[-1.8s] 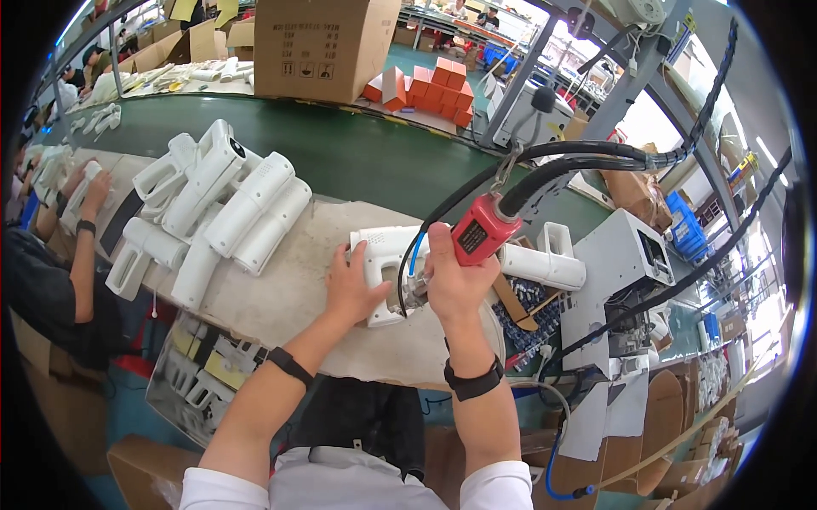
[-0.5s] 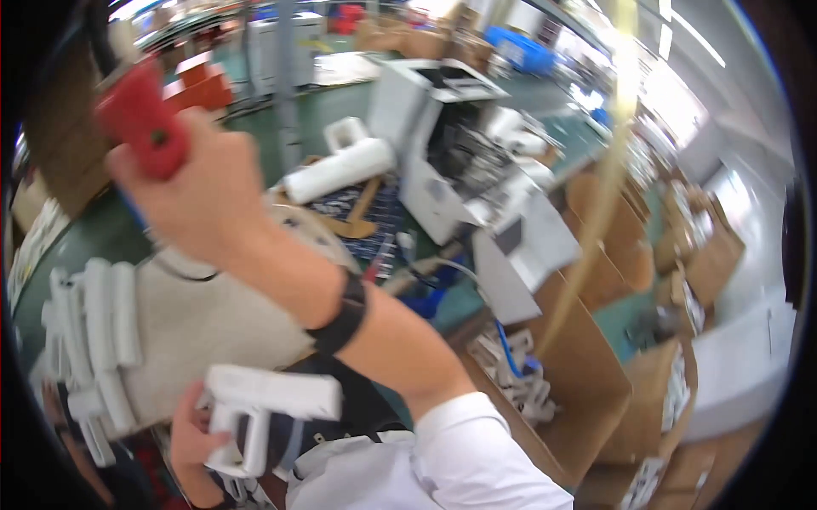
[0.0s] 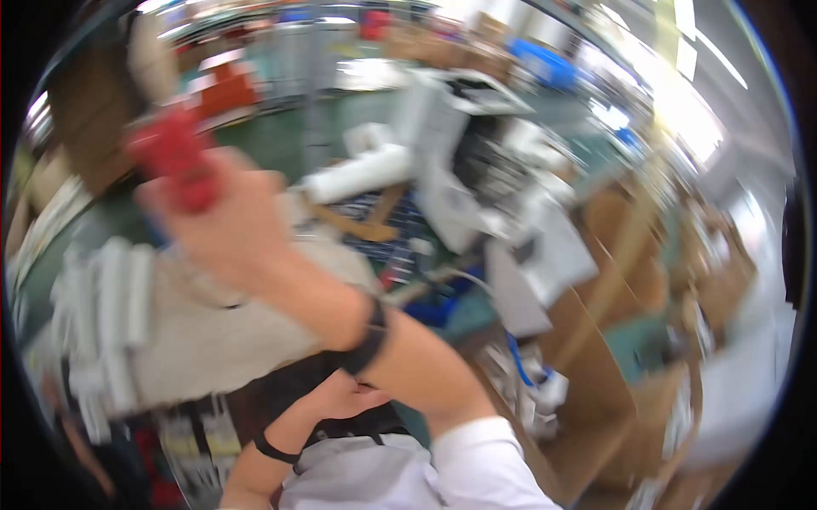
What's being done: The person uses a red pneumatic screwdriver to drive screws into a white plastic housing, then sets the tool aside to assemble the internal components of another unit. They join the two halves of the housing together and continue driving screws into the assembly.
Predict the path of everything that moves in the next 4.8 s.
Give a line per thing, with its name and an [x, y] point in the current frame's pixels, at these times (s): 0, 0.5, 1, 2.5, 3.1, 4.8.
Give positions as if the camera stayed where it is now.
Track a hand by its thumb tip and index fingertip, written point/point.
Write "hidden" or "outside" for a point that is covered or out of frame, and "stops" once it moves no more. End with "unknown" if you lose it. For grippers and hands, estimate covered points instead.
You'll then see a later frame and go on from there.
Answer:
red pneumatic screwdriver: [179, 163] [247, 179] [273, 168] [260, 152] [272, 153] [219, 147]
white plastic gun housing: [79, 312] [83, 306] [101, 265] [230, 315] [231, 313] [250, 290]
left hand: [384, 392]/[390, 367] [103, 351]/[79, 330] [120, 306]/[97, 282] [289, 305]/[271, 286] [285, 299]/[265, 282] [267, 309]/[238, 277]
right hand: [161, 189]/[184, 177] [203, 181]/[222, 193] [239, 164]/[260, 169] [219, 162]/[233, 171] [226, 163]/[244, 175] [172, 170]/[190, 192]

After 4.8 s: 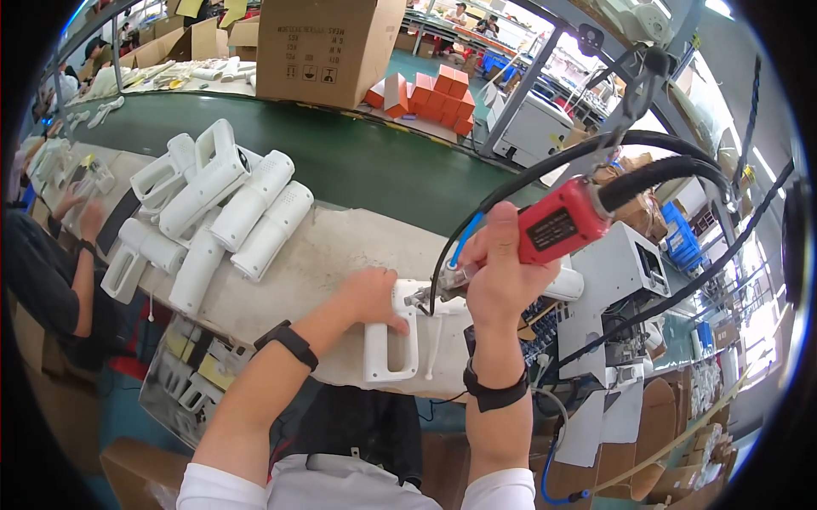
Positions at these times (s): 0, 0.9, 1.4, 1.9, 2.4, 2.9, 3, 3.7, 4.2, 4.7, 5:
red pneumatic screwdriver: [549, 229] [516, 207] [490, 200] [454, 205] [497, 222] [488, 237] [535, 234] [550, 262] [549, 273] [565, 277] [506, 260]
white plastic gun housing: [403, 310] [420, 317] [413, 319] [410, 320] [416, 315] [415, 314] [411, 310] [414, 303] [406, 272] stops
left hand: [404, 333]/[391, 287] [402, 332]/[383, 285] [401, 335]/[380, 287] [402, 335]/[384, 299] [406, 334]/[378, 283] [407, 338]/[382, 281] [404, 335]/[379, 282] [402, 343]/[378, 293] [391, 306]/[370, 262] [395, 309]/[374, 266] [401, 311]/[381, 265]
right hand: [489, 204]/[482, 230] [479, 180]/[472, 202] [452, 178]/[450, 211] [415, 195]/[420, 216] [448, 201]/[445, 218] [444, 218]/[439, 233] [476, 210]/[463, 229] [505, 238]/[496, 248] [505, 254]/[496, 266] [510, 246]/[498, 270] [455, 249]/[454, 257]

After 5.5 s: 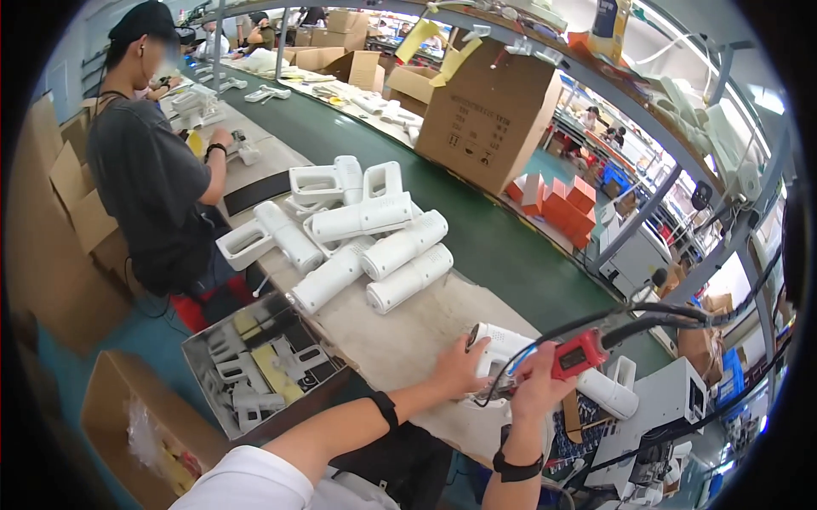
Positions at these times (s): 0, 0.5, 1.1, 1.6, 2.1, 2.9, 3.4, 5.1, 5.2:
red pneumatic screwdriver: [569, 358] [669, 378] [624, 320] [636, 402] [630, 407] [658, 418] [662, 397] [599, 351] [599, 351]
white plastic gun housing: [503, 351] [431, 404] outside hidden hidden hidden hidden hidden hidden
white plastic gun housing: [364, 214] [364, 214] [364, 214] [364, 214] [369, 212] [459, 369] [486, 372] [462, 359] [460, 358]
left hand: [487, 378]/[484, 337] [387, 411]/[406, 367] outside [439, 467]/[446, 456] [331, 236]/[344, 204] [424, 413]/[446, 383] [469, 414]/[506, 396] [487, 404]/[501, 364] [483, 399]/[499, 357]
right hand: [549, 341]/[544, 352] [656, 354]/[643, 361] [605, 347]/[607, 353] [616, 384]/[619, 382] [618, 387]/[611, 389] [649, 395]/[634, 404] [644, 377]/[638, 383] [579, 334]/[574, 346] [579, 334]/[573, 347]

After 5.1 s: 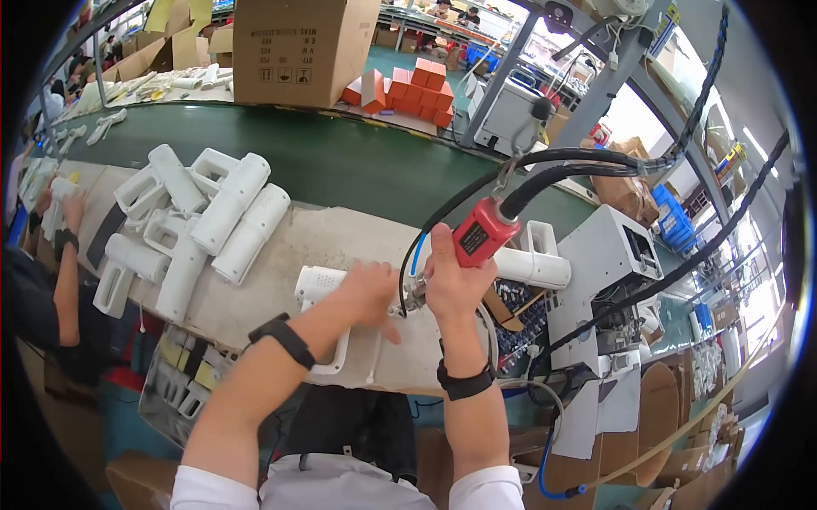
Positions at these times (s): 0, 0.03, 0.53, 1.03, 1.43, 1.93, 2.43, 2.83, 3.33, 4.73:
red pneumatic screwdriver: [477, 237] [477, 237] [494, 191] [447, 203] [508, 221] [517, 218] [426, 168] [413, 190] [404, 204] [521, 240]
white plastic gun housing: [342, 296] [339, 296] [377, 312] [377, 312] [377, 302] [372, 303] [362, 298] [364, 301] [362, 306] [351, 265]
left hand: [392, 332]/[387, 284] [384, 330]/[381, 278] [383, 343]/[365, 298] [390, 343]/[368, 299] [394, 329]/[376, 284] [373, 319]/[352, 279] [374, 324]/[358, 287] [375, 322]/[357, 289] [376, 324]/[358, 286] [372, 285]/[343, 244]
right hand: [439, 225]/[442, 241] [439, 226]/[442, 242] [448, 175]/[450, 204] [412, 194]/[419, 214] [465, 200]/[456, 228] [458, 190]/[453, 218] [383, 159]/[386, 190] [374, 181]/[382, 197] [364, 196]/[372, 217] [489, 213]/[478, 240]

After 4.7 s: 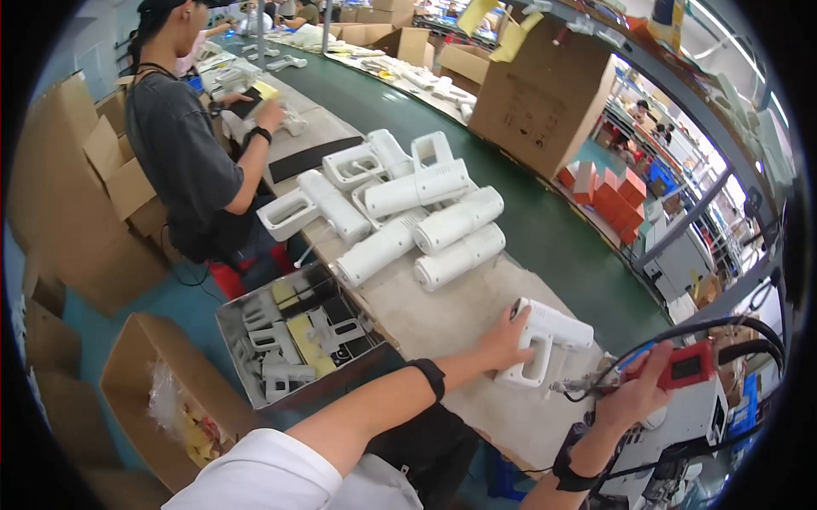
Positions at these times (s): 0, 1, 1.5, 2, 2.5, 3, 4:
red pneumatic screwdriver: [678, 367] [659, 353] [635, 334] [723, 364] [699, 344] [684, 421] [674, 418]
white plastic gun housing: [549, 330] [542, 330] [535, 327] [498, 337] outside hidden hidden
white plastic gun housing: [323, 207] [323, 207] [323, 207] [323, 207] [323, 207] [323, 207] [339, 259]
left hand: [528, 351]/[524, 305] [520, 349]/[517, 304] [518, 350]/[517, 306] [455, 337]/[469, 296] outside [426, 318]/[438, 272] [295, 303]/[299, 272]
right hand: [670, 341]/[653, 356] [644, 328]/[629, 340] [606, 312]/[594, 325] [701, 329]/[698, 326] [685, 357]/[687, 353] [671, 394]/[670, 390] [668, 396]/[659, 389]

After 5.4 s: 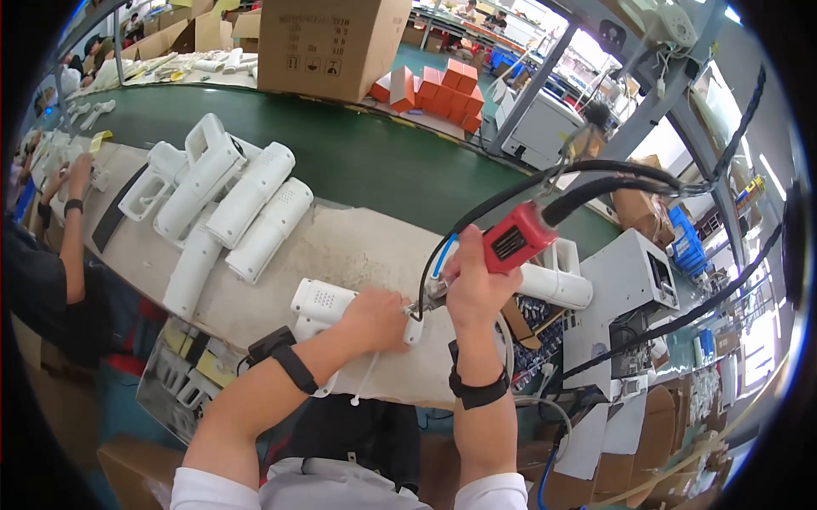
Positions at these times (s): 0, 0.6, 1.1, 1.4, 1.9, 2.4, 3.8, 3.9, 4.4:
red pneumatic screwdriver: [511, 242] [546, 272] [590, 259] [528, 216] [502, 227] [502, 250] [530, 230] [501, 233] [502, 246]
white plastic gun housing: [345, 316] [343, 312] [362, 321] [393, 326] [396, 323] [404, 315] [416, 317] stops
left hand: [404, 350]/[392, 323] [406, 340]/[397, 310] [363, 351]/[352, 301] [394, 353]/[381, 302] [401, 349]/[382, 300] [407, 342]/[389, 295] [403, 344]/[379, 286] stops
right hand: [472, 229]/[471, 238] [497, 250]/[491, 262] [529, 223]/[510, 243] [477, 195]/[476, 212] [463, 207]/[459, 222] [461, 238]/[452, 256] [467, 200]/[461, 224] [447, 209]/[443, 229] [451, 226]/[444, 245]

